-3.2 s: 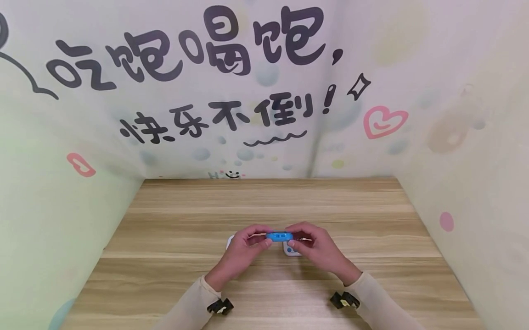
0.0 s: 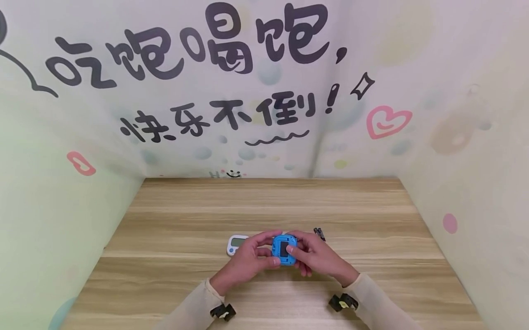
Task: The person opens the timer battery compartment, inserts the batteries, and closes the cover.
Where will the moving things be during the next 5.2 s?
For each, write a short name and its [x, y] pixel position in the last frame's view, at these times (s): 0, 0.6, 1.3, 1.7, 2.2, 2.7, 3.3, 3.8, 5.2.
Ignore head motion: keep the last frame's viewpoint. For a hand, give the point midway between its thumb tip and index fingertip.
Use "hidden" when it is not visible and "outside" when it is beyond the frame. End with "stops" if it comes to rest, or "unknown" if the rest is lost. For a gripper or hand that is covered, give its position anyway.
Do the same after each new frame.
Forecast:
blue digital timer: [283, 249] [283, 251] [280, 248] [278, 247] [278, 246] [272, 244] stops
blue battery cover: [293, 247] [294, 249] [292, 248] [293, 247] [294, 248] [303, 263] [310, 277] stops
left hand: [281, 245] [281, 247] [276, 245] [275, 245] [275, 243] [270, 241] stops
right hand: [283, 246] [282, 247] [290, 247] [288, 243] [290, 244] [299, 260] [304, 275] [306, 258] [319, 236]

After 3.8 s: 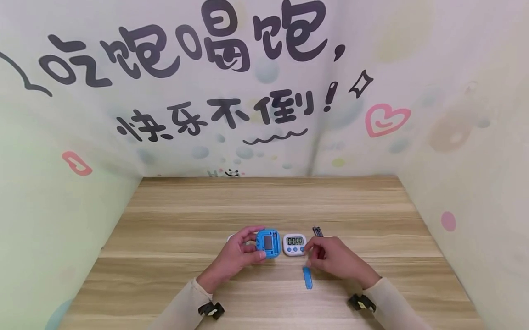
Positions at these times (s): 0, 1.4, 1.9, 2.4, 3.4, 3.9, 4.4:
black AAA battery: [319, 232] [321, 233] [320, 230] [307, 228] [282, 247] stops
right hand: [305, 258] [318, 235] [317, 231] [305, 230] [278, 248] [279, 250] [279, 245]

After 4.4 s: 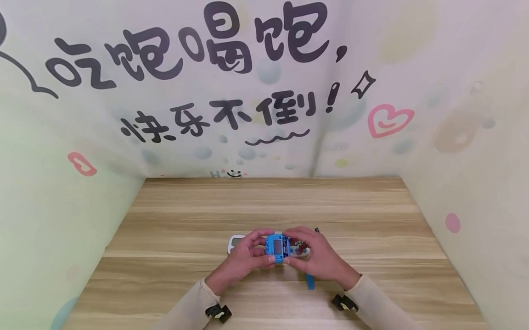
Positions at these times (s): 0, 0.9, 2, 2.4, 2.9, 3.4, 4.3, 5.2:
blue battery cover: [310, 281] [310, 281] [310, 281] [309, 277] [309, 272] [304, 257] [292, 252] [289, 255]
right hand: [281, 246] [282, 248] [301, 268] [304, 278] [304, 274] [299, 253] [288, 246] [286, 252]

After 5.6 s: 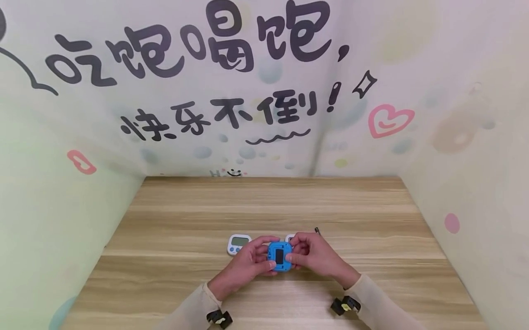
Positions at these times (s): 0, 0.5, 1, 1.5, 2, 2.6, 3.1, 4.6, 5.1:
blue digital timer: [279, 257] [281, 252] [282, 250] [285, 240] [284, 241] [277, 246] [272, 243] [270, 244] [262, 242]
left hand: [276, 251] [278, 246] [279, 245] [276, 240] [277, 242] [272, 244] [268, 243] [260, 238] [242, 239]
right hand: [285, 255] [285, 249] [287, 248] [287, 242] [286, 246] [281, 245] [275, 243] [266, 239] [250, 240]

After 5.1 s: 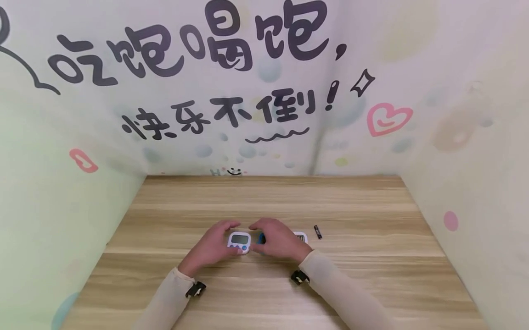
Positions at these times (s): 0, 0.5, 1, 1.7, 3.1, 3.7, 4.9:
white digital timer: [239, 242] [241, 243] [242, 239] [262, 235] [278, 231] stops
left hand: [241, 237] [238, 240] [239, 238] [259, 236] [271, 232] [272, 238] [268, 232]
right hand: [249, 238] [244, 243] [245, 239] [265, 237] [284, 234] [283, 234] [282, 230]

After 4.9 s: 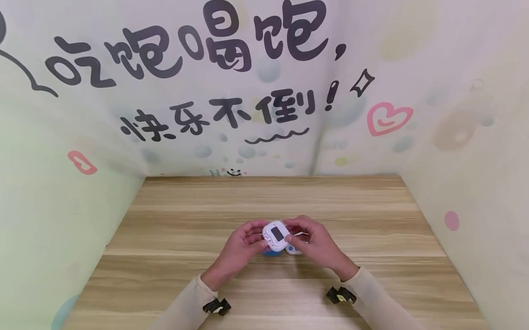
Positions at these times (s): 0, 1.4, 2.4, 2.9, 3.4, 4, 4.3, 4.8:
white digital timer: [277, 236] [279, 244] [276, 244] [271, 241] stops
white battery cover: [283, 229] [288, 244] [288, 244] [294, 243] [303, 261] [311, 278] stops
right hand: [282, 231] [282, 246] [282, 239] [289, 238] [299, 257] [306, 274] [306, 274] [314, 247]

